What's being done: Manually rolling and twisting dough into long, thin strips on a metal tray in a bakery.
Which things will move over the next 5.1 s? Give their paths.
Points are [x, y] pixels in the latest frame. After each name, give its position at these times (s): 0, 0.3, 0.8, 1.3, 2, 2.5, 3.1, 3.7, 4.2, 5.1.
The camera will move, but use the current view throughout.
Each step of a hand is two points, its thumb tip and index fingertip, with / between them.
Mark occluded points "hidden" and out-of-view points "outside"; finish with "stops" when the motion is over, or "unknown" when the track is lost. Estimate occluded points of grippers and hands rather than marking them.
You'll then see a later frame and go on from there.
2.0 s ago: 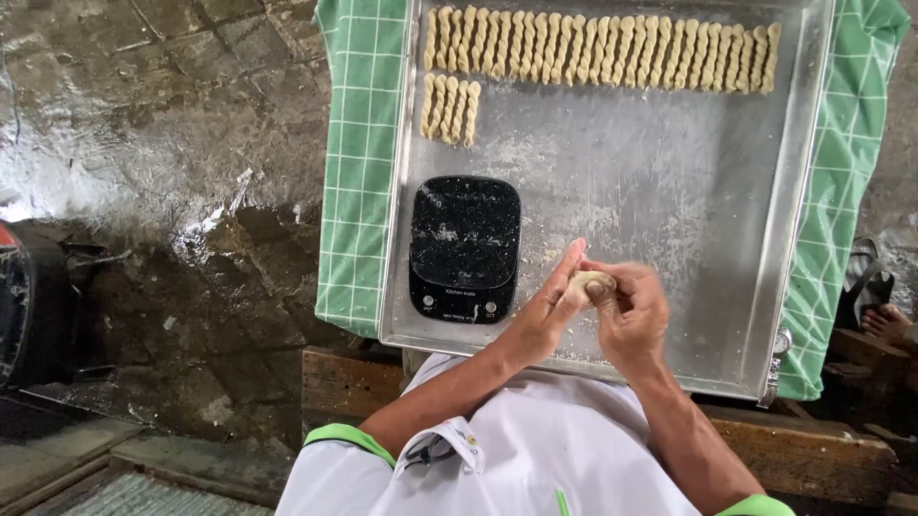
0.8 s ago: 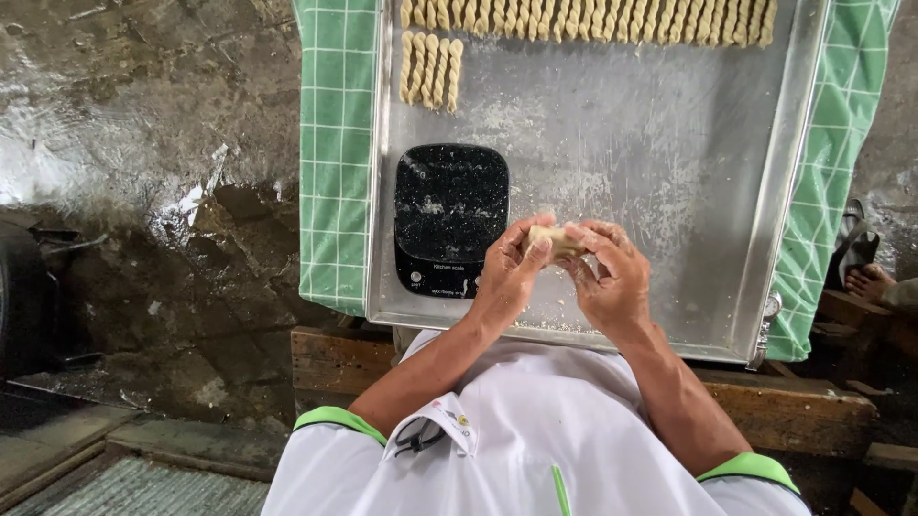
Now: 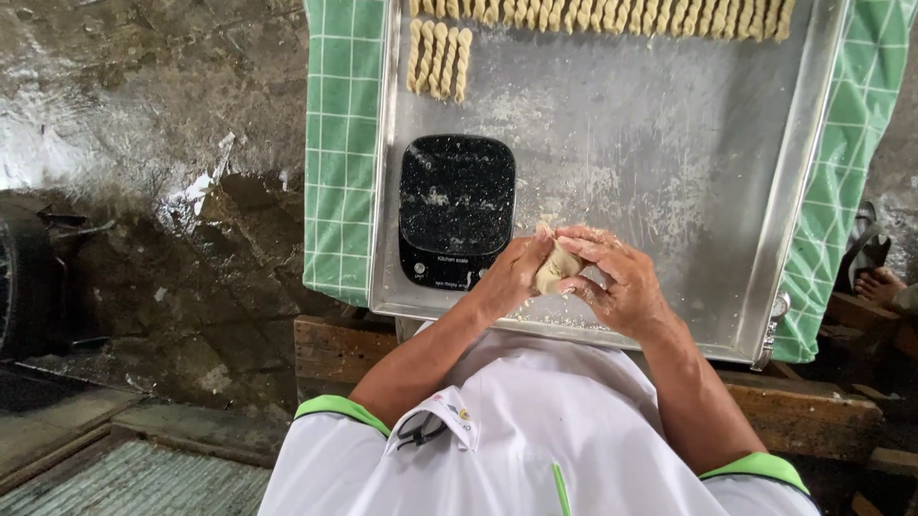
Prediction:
large dough lump: [556, 267] [552, 251] [554, 261] [562, 291] [567, 282] stops
small dough piece: hidden hidden hidden [616, 217] [469, 203] [467, 205] [505, 220] [549, 244] [555, 234] [561, 253]
left hand: [562, 234]/[561, 282] [568, 276]/[551, 218] [576, 279]/[569, 248] [586, 309]/[584, 294] [465, 203]/[461, 193] [445, 202]/[448, 193] [506, 226]/[506, 221] [553, 250]/[551, 238] [556, 249]/[550, 233] [544, 254]/[548, 243]
right hand: [553, 285]/[562, 246] [576, 248]/[586, 242] [580, 254]/[588, 245] [616, 226]/[622, 198] [585, 232]/[571, 221] [538, 301]/[535, 297] [536, 260]/[536, 246] [547, 260]/[554, 244] [568, 247]/[566, 224] [557, 259]/[560, 251]

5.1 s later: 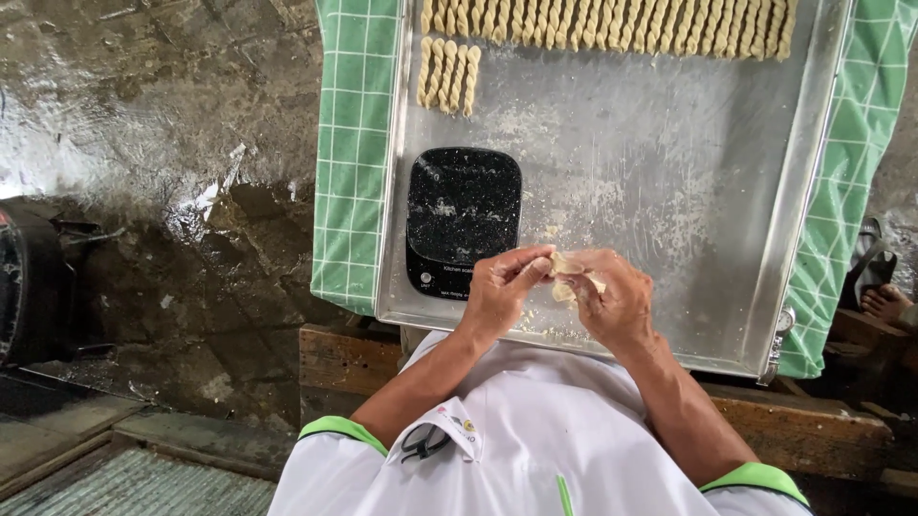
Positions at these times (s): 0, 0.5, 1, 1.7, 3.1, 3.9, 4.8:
small dough piece: [565, 264] [558, 264] [566, 252] [568, 265] [569, 285] [563, 279] [574, 264]
left hand: [548, 265]/[552, 254] [556, 268]/[550, 258] [559, 261]/[557, 238] [559, 273]/[570, 283] [554, 279]/[571, 297] [554, 277]/[556, 269] [566, 263]/[571, 256]
right hand: [561, 270]/[564, 262] [555, 276]/[561, 264] [573, 267]/[579, 259] [576, 265]/[584, 262] [562, 302]/[570, 276] [566, 277]/[578, 274] [585, 261]/[590, 256]

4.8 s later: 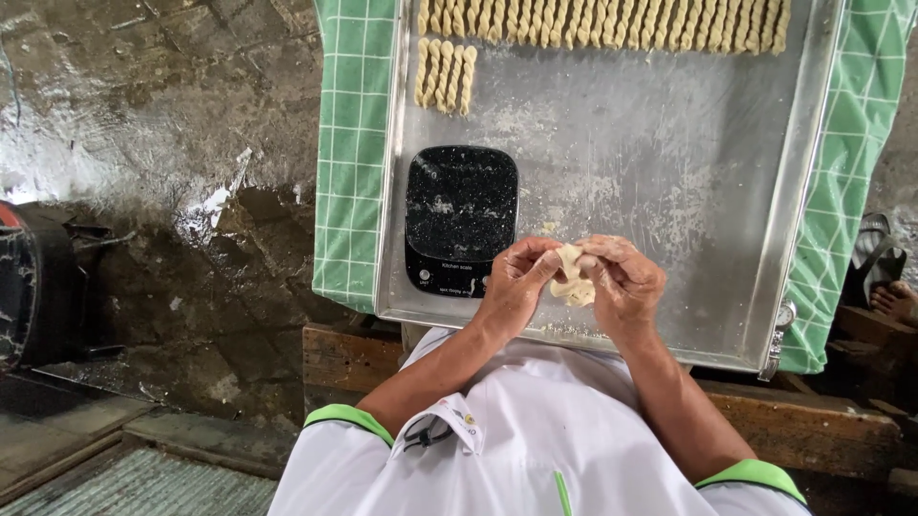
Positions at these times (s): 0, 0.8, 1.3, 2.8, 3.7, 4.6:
left hand: [562, 257]/[567, 250] [562, 254]/[567, 241] [562, 261]/[573, 279] [556, 265]/[566, 242] [565, 271]/[572, 265] [559, 277]/[560, 258]
right hand: [581, 255]/[586, 250] [564, 269]/[581, 248] [564, 288]/[574, 264] [578, 265]/[572, 255] [573, 278]/[558, 274] [573, 264]/[572, 254]

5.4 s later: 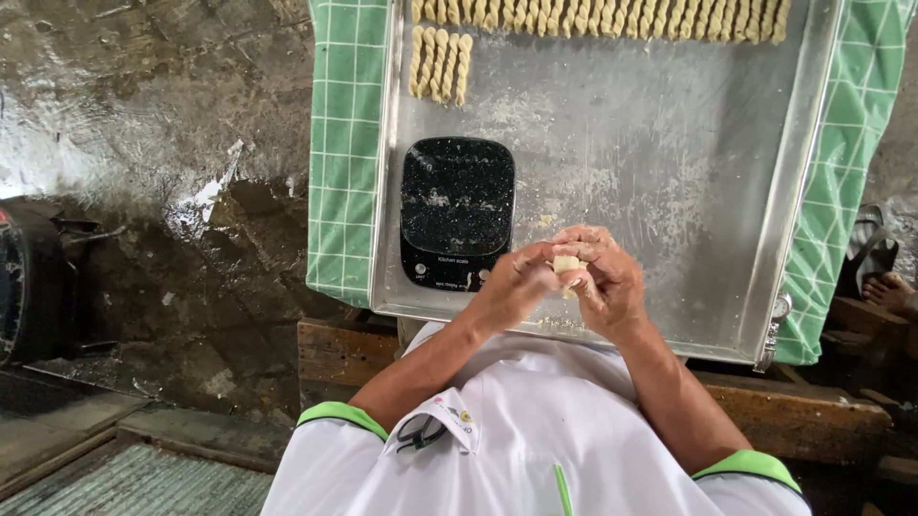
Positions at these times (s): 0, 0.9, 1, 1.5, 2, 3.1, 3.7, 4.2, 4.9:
left hand: [567, 281]/[568, 279] [556, 259]/[553, 239] [557, 259]/[552, 235] [563, 262]/[572, 226] [510, 275]/[573, 200] [500, 250]/[566, 180] [362, 135]/[366, 85] [415, 117]/[386, 83] [422, 123]/[388, 88]
right hand: [564, 277]/[558, 248] [557, 265]/[570, 253] [561, 262]/[576, 249] [593, 272]/[599, 214] [569, 268]/[620, 156] [526, 304]/[546, 215] [649, 219]/[639, 200] [617, 173]/[638, 116] [614, 197]/[635, 141]

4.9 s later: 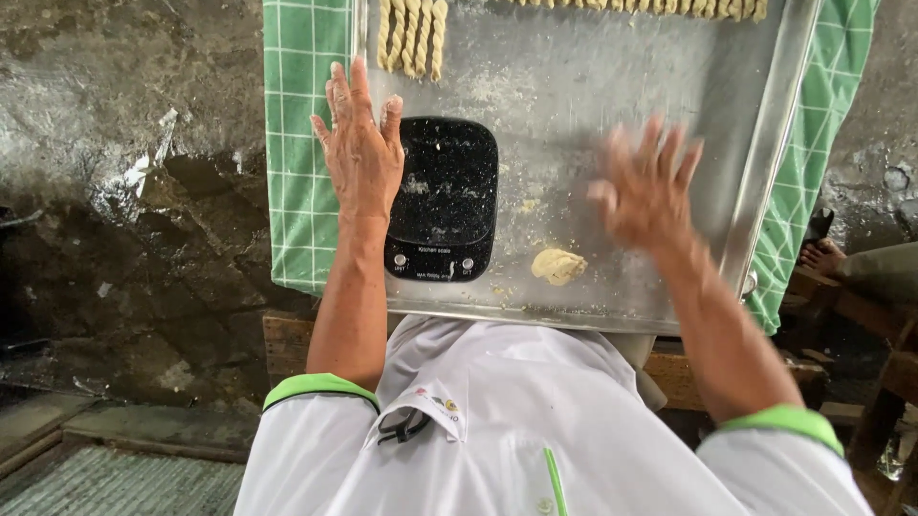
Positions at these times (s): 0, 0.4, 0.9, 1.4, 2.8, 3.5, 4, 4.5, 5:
small dough piece: hidden hidden hidden hidden [632, 205] [634, 198] [637, 187] [640, 180] [643, 179]
left hand: [395, 104]/[354, 62] [399, 102]/[356, 62] [404, 101]/[360, 61] [407, 105]/[363, 64] stops
right hand: [597, 183]/[618, 125] [593, 120]/[618, 57] [601, 102]/[637, 42] [584, 215]/[608, 151] [582, 235]/[613, 186] [573, 238]/[616, 182] [578, 232]/[632, 177] [595, 221]/[648, 170] [591, 209]/[637, 151]

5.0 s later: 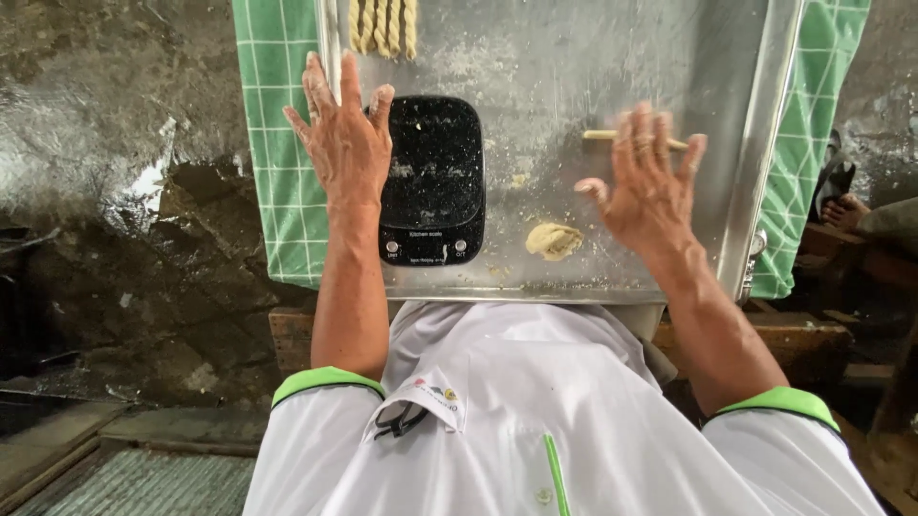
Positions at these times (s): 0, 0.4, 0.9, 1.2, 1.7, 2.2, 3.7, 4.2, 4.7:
right hand: [582, 174]/[629, 109] [569, 172]/[612, 116] [596, 196]/[641, 146] [602, 177]/[653, 118] [571, 187]/[615, 124] [554, 175]/[603, 112] [673, 169]/[680, 149] [677, 189]/[665, 172] [580, 239]/[576, 238]

